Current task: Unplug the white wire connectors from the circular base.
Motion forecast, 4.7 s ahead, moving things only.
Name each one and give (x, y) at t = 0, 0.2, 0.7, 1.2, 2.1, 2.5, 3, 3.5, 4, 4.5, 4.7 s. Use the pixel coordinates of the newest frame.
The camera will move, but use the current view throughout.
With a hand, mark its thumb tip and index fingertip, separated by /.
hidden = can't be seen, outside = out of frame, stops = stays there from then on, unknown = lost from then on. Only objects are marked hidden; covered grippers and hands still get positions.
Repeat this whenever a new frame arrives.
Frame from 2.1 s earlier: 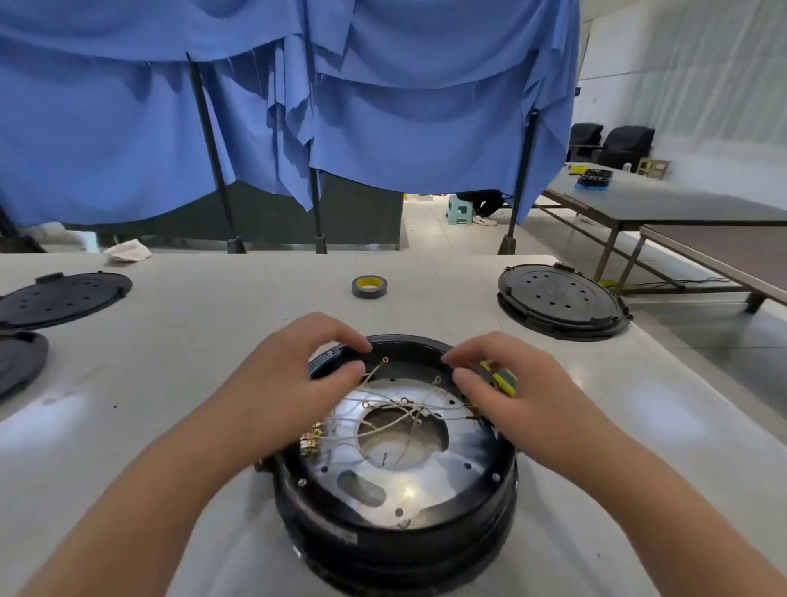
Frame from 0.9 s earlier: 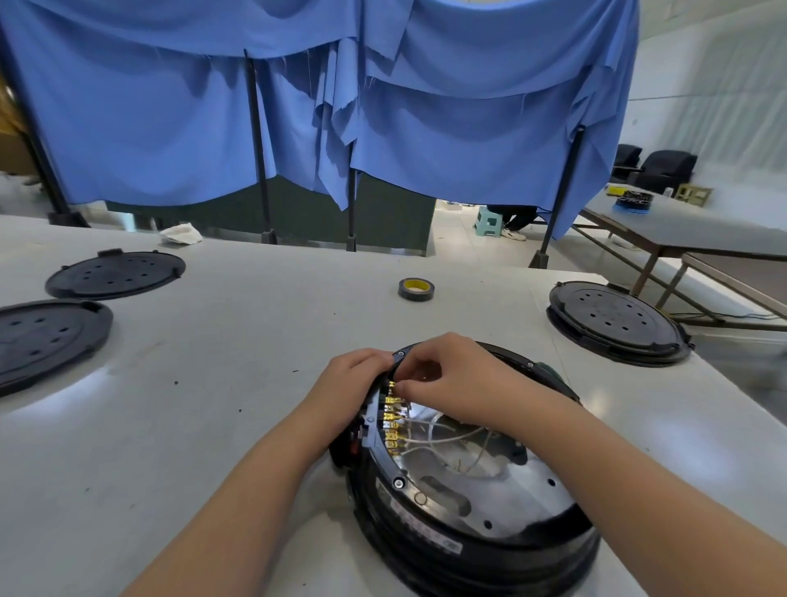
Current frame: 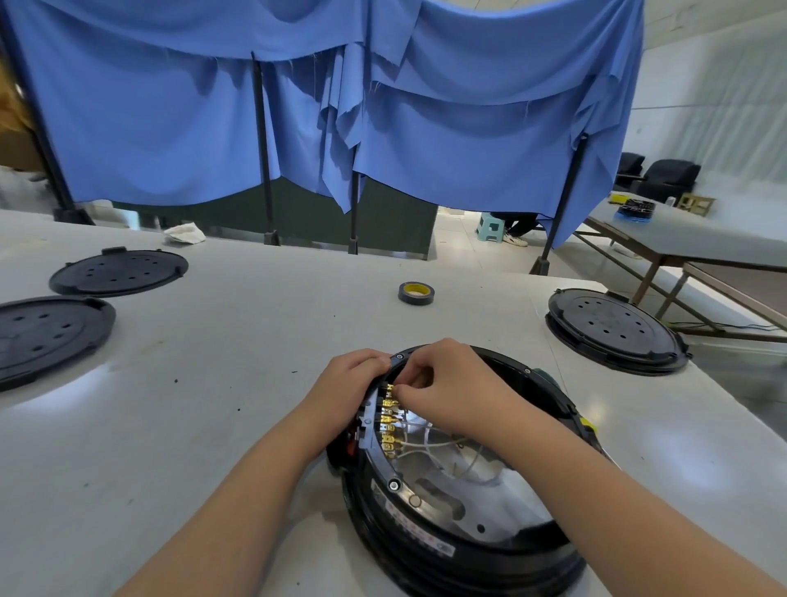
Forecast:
white wire with brass connectors: hidden hidden hidden (427, 407) (419, 424) stops
right hand: (401, 387)/(394, 395) (402, 389)/(398, 396) (395, 375)/(393, 372) (396, 376)/(392, 378) (382, 403)/(388, 411) (384, 403)/(382, 404) (385, 402)/(390, 412) (387, 400)/(390, 410) (389, 401)/(392, 409) (389, 401)/(393, 408) (397, 400)/(401, 410)

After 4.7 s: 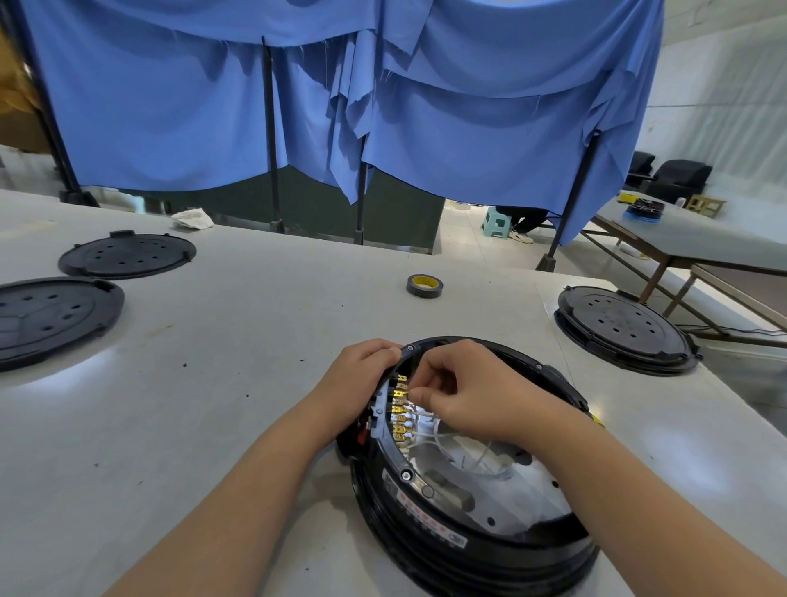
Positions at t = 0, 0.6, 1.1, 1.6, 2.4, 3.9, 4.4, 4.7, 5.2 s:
white wire with brass connectors: (430, 418) (512, 372) (563, 354) (530, 352) (527, 347) stops
right hand: (408, 391)/(411, 400) (448, 326)/(451, 333) (515, 323)/(517, 331) (491, 341)/(495, 345) (492, 315)/(484, 314) (404, 407)/(406, 413) stops

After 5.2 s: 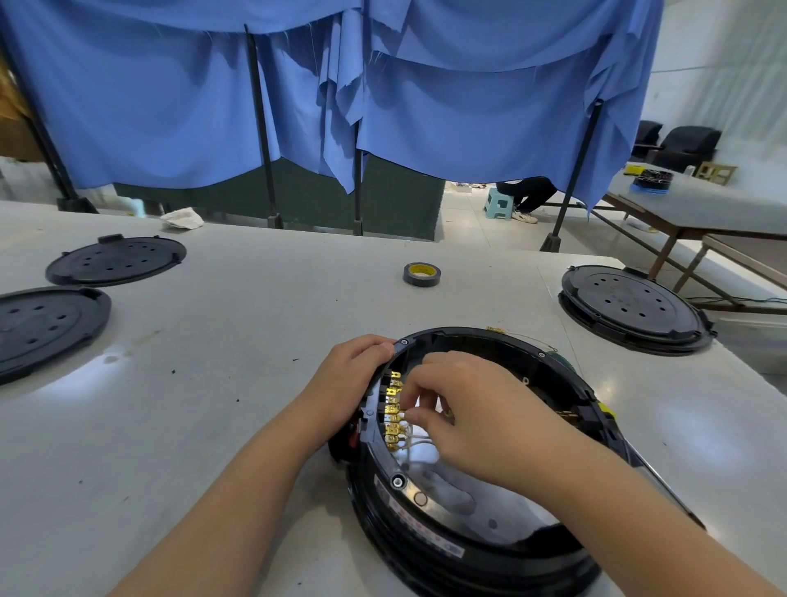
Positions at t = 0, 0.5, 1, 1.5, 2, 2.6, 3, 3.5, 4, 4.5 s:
white wire with brass connectors: (433, 407) (430, 408) (448, 385) (543, 333) (513, 333) (532, 338) stops
white wire with brass connectors: (462, 431) (462, 431) (462, 431) (462, 431) (462, 431) (462, 431) (462, 431) (438, 433) stops
right hand: (398, 406)/(400, 411) (408, 404)/(411, 409) (417, 372)/(413, 377) (493, 294)/(493, 298) (491, 327)/(493, 329) (500, 309)/(496, 309) (422, 385)/(412, 381) (396, 434)/(384, 427) (398, 427)/(377, 424) (398, 428)/(378, 425)

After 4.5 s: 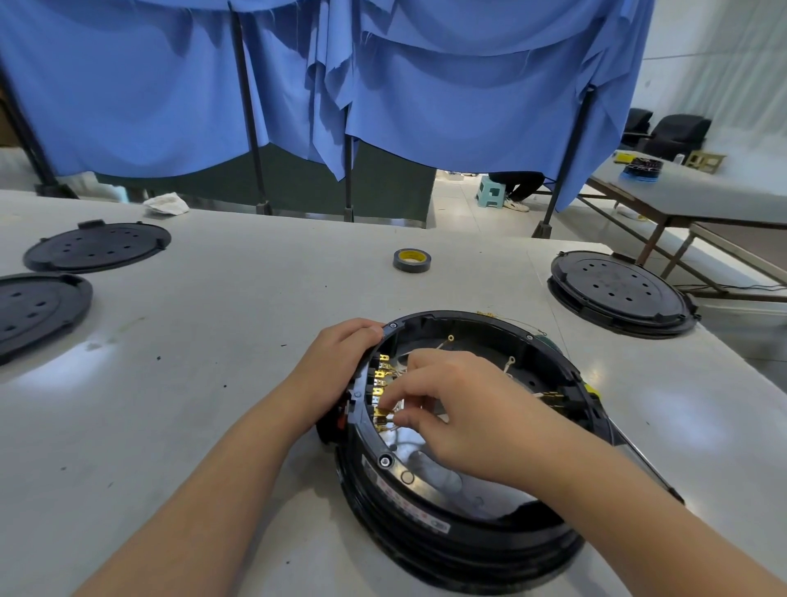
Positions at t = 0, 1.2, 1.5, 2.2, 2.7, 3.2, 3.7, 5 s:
round black appliance base: (470, 448) (470, 446) (470, 447) (466, 444) (464, 435) (465, 431) (466, 430) (450, 445)
white wire with brass connectors: (424, 410) (429, 409) (437, 403) (500, 342) (542, 291) (518, 282) (506, 316) hidden
right hand: (386, 409)/(365, 407) (390, 411)/(371, 414) (398, 409)/(379, 416) (455, 296)/(448, 280) (566, 234)/(563, 234) (492, 272)/(489, 275) (482, 319)/(486, 313) (526, 350)/(500, 322)

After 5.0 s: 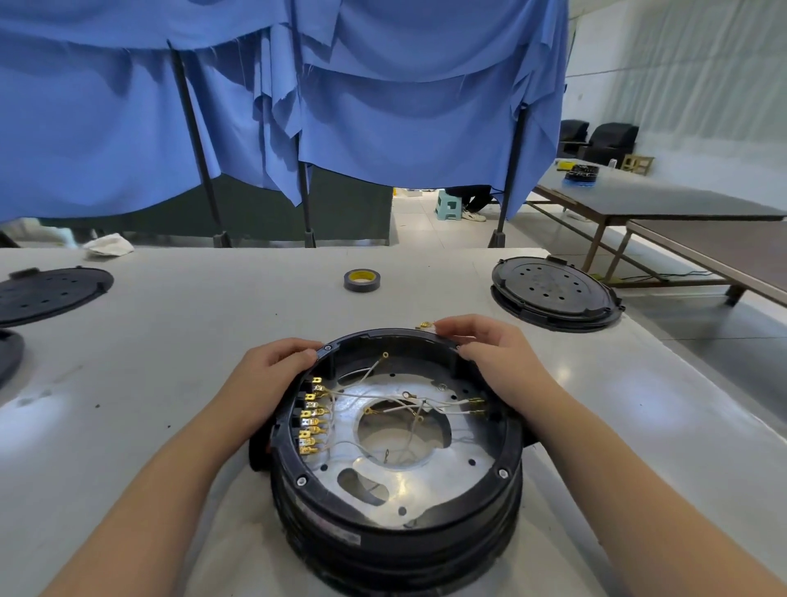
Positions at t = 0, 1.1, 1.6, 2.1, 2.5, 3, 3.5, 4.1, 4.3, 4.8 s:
white wire with brass connectors: (433, 401) (444, 400) (443, 402) (458, 402) (458, 401) (459, 402) (461, 402) stops
left hand: (313, 353)/(331, 349) (464, 394)/(475, 403) (459, 394)/(469, 402) (463, 388)/(471, 396) (461, 389)/(470, 395) (461, 384)/(468, 388) (467, 385)/(473, 392) (476, 384)/(467, 391) (473, 381)/(469, 391) (468, 387)/(465, 397)
right hand: (462, 355)/(433, 332) (465, 354)/(435, 337) (464, 351)/(437, 342) (463, 354)/(438, 347) stops

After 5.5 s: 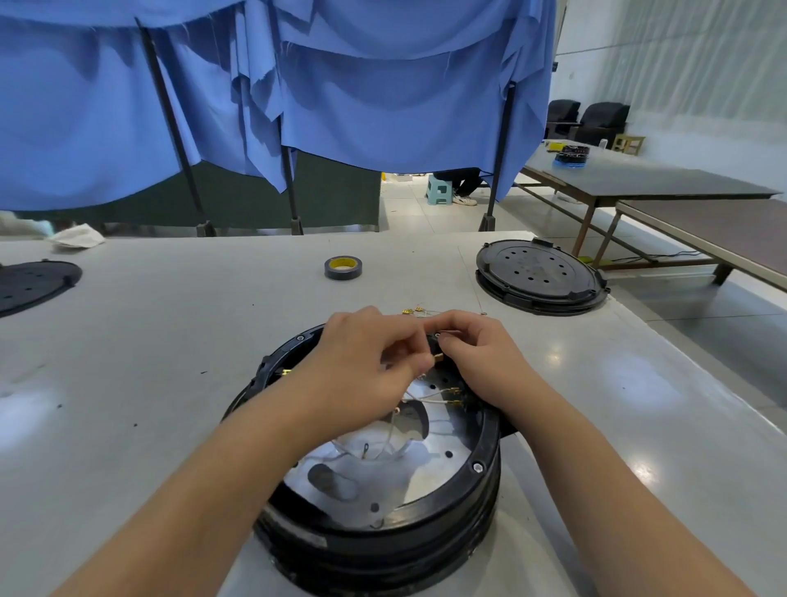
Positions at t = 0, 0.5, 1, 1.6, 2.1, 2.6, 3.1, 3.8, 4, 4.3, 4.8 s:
white wire with brass connectors: (403, 388) (372, 365) (359, 344) (454, 294) (487, 326) hidden hidden hidden hidden hidden hidden
white wire with brass connectors: (416, 401) (416, 401) (416, 401) (416, 401) (416, 401) (416, 401) (431, 401) (433, 403) (434, 403) (446, 400) (452, 402)
left hand: (430, 357)/(426, 369) (422, 328)/(418, 328) (396, 313)/(388, 310) (395, 345)/(382, 303) (410, 368)/(414, 376) (411, 369)/(413, 393) (447, 386)/(441, 401) (427, 380)/(431, 391) (430, 381)/(435, 393) (454, 382)/(448, 394) (452, 380)/(442, 386)
right hand: (445, 342)/(413, 332) (439, 332)/(417, 326) (367, 366)/(363, 364) (451, 312)/(448, 316) (493, 334)/(496, 342) (442, 334)/(436, 336) (449, 342)/(436, 334) stops

